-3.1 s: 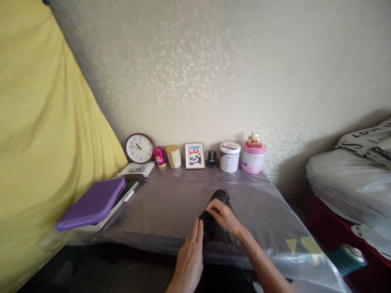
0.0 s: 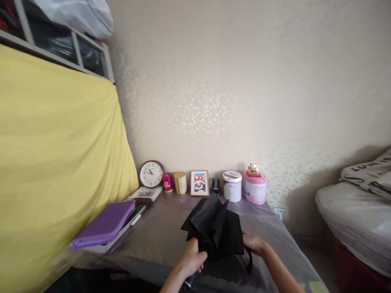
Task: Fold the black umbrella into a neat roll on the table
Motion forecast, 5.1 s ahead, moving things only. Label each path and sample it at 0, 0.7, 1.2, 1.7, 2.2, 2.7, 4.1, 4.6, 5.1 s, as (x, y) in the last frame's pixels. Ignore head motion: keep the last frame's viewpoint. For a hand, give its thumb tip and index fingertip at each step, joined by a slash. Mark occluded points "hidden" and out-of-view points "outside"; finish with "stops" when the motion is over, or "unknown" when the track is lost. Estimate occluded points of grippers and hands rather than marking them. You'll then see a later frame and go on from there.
black folding umbrella: (214, 230) (224, 243) (225, 240) (222, 237) (222, 238) (221, 236) (228, 239) (227, 239) (225, 237)
left hand: (205, 253)/(205, 243) (205, 269)/(203, 240) (204, 271)/(205, 238) (202, 273)/(206, 248) (205, 272)/(214, 242) (206, 271)/(212, 243) (209, 274)/(214, 241) (211, 281)/(212, 242) (213, 280)/(212, 249)
right hand: (235, 242)/(236, 246) (248, 224)/(245, 224) (218, 214)/(214, 215) (206, 217)/(203, 217) (206, 217)/(205, 219) (216, 231)/(211, 230) (242, 212)/(241, 213) (239, 232)/(238, 233) (210, 221)/(209, 221)

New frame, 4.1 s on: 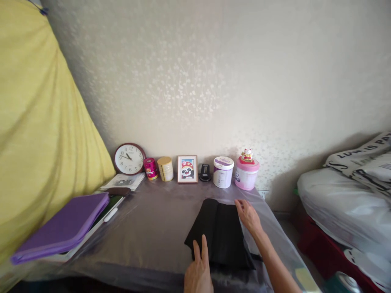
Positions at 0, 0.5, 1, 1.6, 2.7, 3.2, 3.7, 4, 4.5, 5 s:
left hand: (198, 276)/(204, 237) (200, 283)/(202, 239) (202, 282)/(202, 245) (199, 280)/(211, 240) unknown
right hand: (235, 204)/(233, 203) (233, 229)/(231, 227) (199, 217)/(199, 215) (198, 222)/(194, 221) (200, 208)/(201, 213) (236, 206)/(234, 205) unknown

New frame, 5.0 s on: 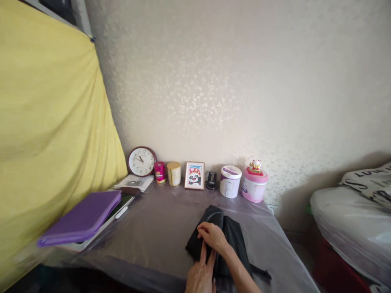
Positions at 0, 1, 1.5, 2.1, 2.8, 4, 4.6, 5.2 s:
black folding umbrella: (219, 242) (214, 237) (221, 244) (222, 250) (222, 250) (217, 248) stops
right hand: (201, 229)/(197, 231) (214, 204)/(211, 206) (242, 222)/(240, 220) (247, 244)/(245, 246) (238, 234)/(234, 234) (203, 233)/(198, 232) (211, 214)/(206, 213) (221, 215)/(218, 212)

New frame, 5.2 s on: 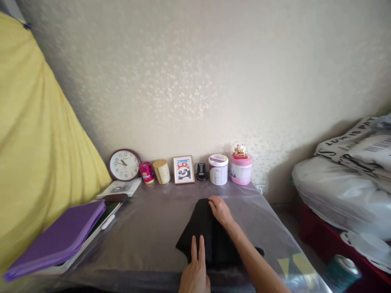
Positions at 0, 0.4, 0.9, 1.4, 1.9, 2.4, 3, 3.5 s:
left hand: (199, 278)/(202, 238) (199, 271)/(196, 234) (195, 271)/(194, 235) (198, 276)/(197, 238) (197, 273)/(193, 244) (198, 278)/(203, 240) (193, 276)/(197, 237) (194, 274)/(196, 237)
right hand: (211, 203)/(208, 201) (234, 218)/(232, 223) (231, 225)/(229, 228) (205, 208)/(205, 209) (193, 216)/(196, 209) (190, 225)/(186, 224) (197, 214)/(193, 212) (197, 223)/(193, 225)

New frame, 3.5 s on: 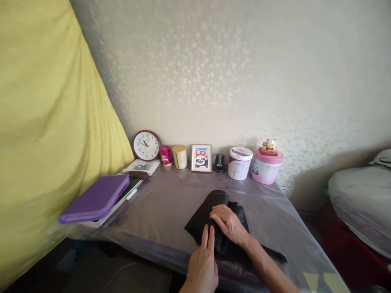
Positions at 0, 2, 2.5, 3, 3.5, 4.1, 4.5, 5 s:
black folding umbrella: (219, 225) (231, 233) (234, 231) (233, 233) (229, 230) stops
left hand: (208, 261)/(212, 227) (215, 265)/(205, 230) (214, 264)/(209, 227) (214, 266)/(210, 230) (213, 268)/(212, 237) (209, 268)/(220, 232) (205, 260)/(218, 233) (206, 264)/(217, 231)
right hand: (215, 215)/(210, 215) (249, 236)/(242, 230) (245, 224)/(245, 218) (229, 206)/(228, 200) (210, 209)/(209, 204) (209, 217)/(204, 217) (211, 211)/(212, 216) (227, 190)/(226, 195)

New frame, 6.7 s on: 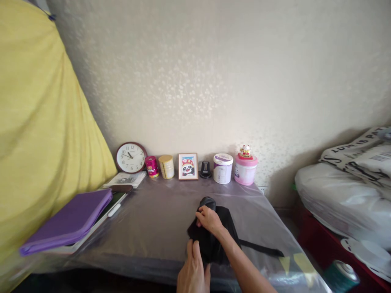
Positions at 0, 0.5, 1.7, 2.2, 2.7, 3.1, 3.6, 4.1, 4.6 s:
left hand: (202, 264)/(198, 242) (199, 267)/(205, 236) (201, 259)/(201, 232) (200, 261)/(200, 232) (200, 264)/(200, 238) (199, 269)/(200, 241) (196, 269)/(202, 234) (194, 267)/(198, 234) (197, 262)/(197, 233)
right hand: (198, 213)/(197, 212) (196, 223)/(191, 225) (235, 210)/(233, 212) (225, 219)/(224, 222) (202, 214)/(202, 210) (196, 211)/(194, 218) (195, 218)/(192, 227) (199, 206)/(195, 209) (231, 205)/(228, 209)

